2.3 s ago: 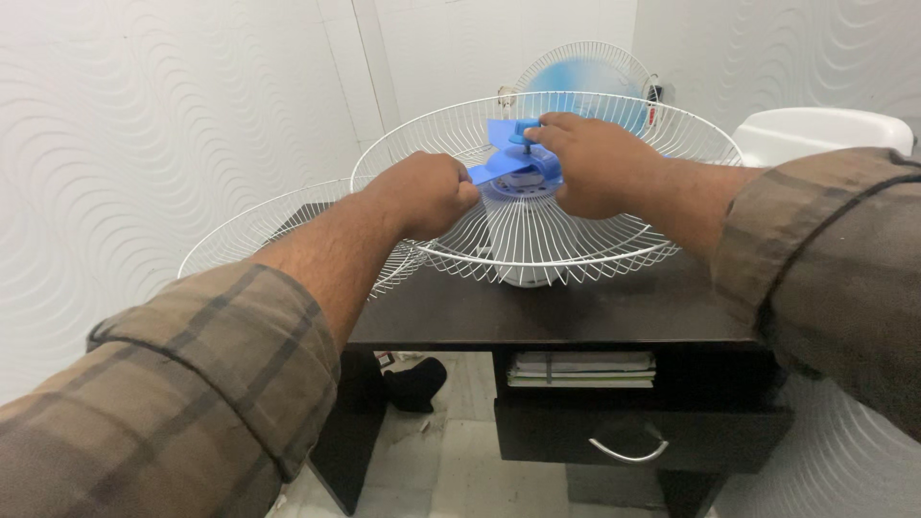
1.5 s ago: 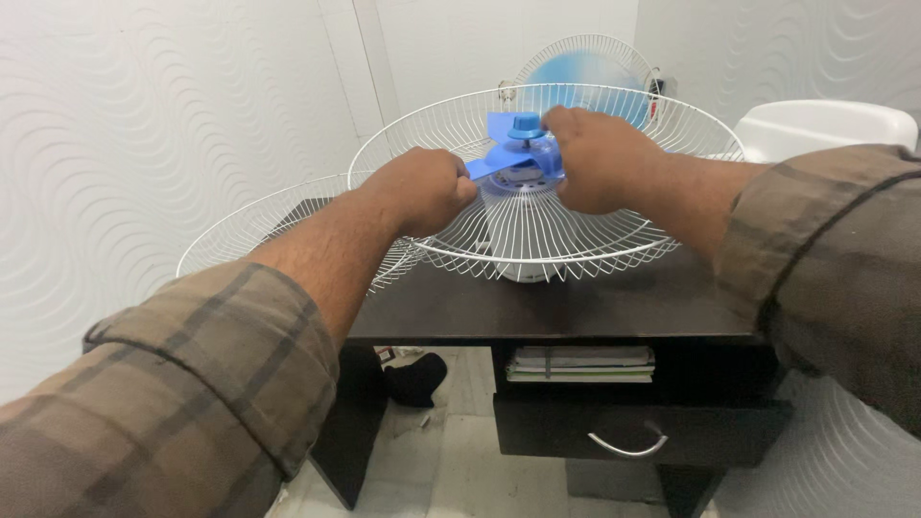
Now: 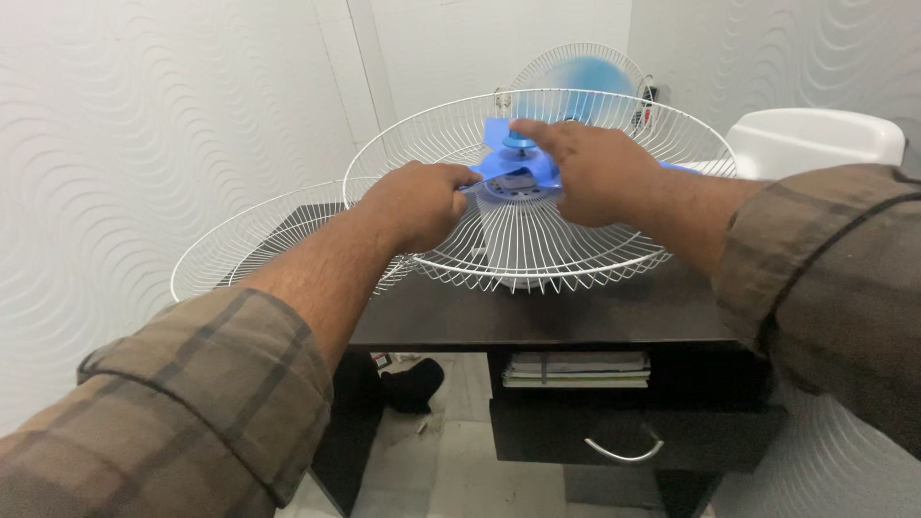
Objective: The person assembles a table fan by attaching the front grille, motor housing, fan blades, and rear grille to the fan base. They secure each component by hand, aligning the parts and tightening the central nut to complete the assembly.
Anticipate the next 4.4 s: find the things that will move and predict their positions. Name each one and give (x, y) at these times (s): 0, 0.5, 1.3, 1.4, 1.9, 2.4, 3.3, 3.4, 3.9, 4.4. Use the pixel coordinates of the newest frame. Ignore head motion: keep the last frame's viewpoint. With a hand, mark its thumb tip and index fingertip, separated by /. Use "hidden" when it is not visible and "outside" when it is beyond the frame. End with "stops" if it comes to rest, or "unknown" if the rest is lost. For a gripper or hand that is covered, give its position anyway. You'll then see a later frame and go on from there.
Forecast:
right hand: (569, 203)/(531, 136) (585, 201)/(519, 143) (569, 188)/(529, 143) (572, 188)/(550, 151) (574, 181)/(537, 142) (578, 169)/(548, 135) (574, 181)/(535, 148) (584, 182)/(547, 152) (588, 187)/(526, 139) (589, 187)/(523, 140)

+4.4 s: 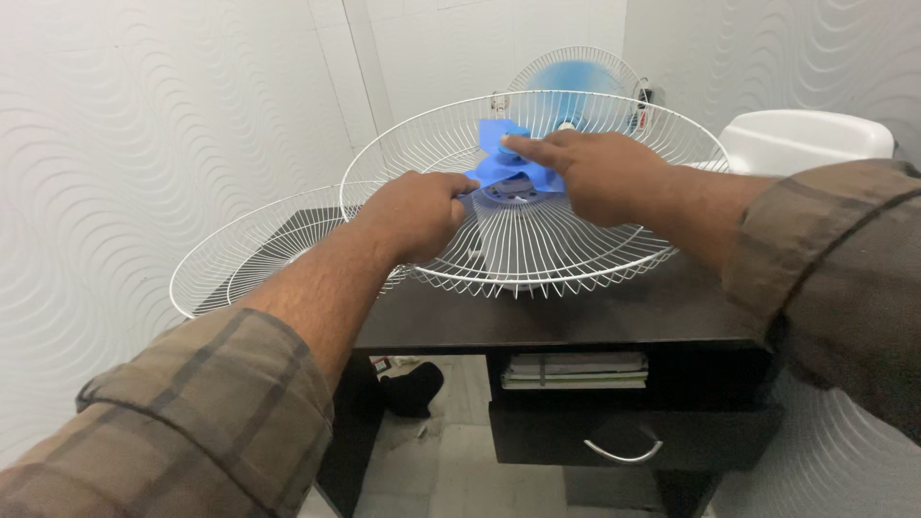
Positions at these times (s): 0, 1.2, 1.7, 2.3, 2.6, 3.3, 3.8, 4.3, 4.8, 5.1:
left hand: (451, 208)/(472, 188) (456, 207)/(475, 191) (451, 208)/(470, 193) (452, 207)/(473, 192) (454, 207)/(474, 189) (407, 207)/(401, 209) (406, 208)/(402, 209) (402, 209)/(403, 210) (399, 213)/(397, 215) (392, 201)/(378, 173)
right hand: (589, 191)/(524, 145) (592, 188)/(520, 154) (587, 191)/(512, 157) (585, 190)/(532, 155) (587, 196)/(517, 156) (590, 192)/(532, 144) (588, 201)/(536, 152) (588, 199)/(532, 150) (582, 200)/(548, 158) (525, 187)/(511, 147)

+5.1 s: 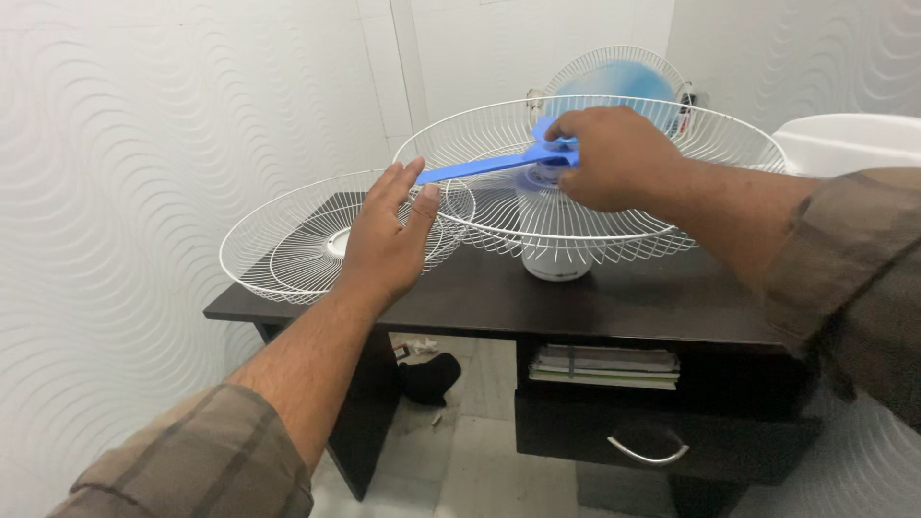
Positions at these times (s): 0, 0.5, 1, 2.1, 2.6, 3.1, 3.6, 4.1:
blue fan blade cap nut: (558, 142) (585, 134) stops
white front fan grille with logo: (340, 246) (340, 246) (340, 246) (304, 266) (139, 221) (95, 238) (212, 99) (478, 51)
left hand: (433, 188)/(420, 160) (384, 254)/(365, 231) (349, 312)/(329, 275) (334, 274)/(304, 250) (271, 295)/(254, 300) (158, 366)/(278, 353) (193, 270)/(258, 298) (342, 174)/(371, 228)
right hand: (565, 182)/(553, 142) (417, 228)/(392, 191) (424, 304)/(401, 271) (390, 275)/(408, 259) (336, 237)/(366, 231) (348, 211)/(369, 225) (410, 144)/(482, 86) (632, 71)/(672, 92)

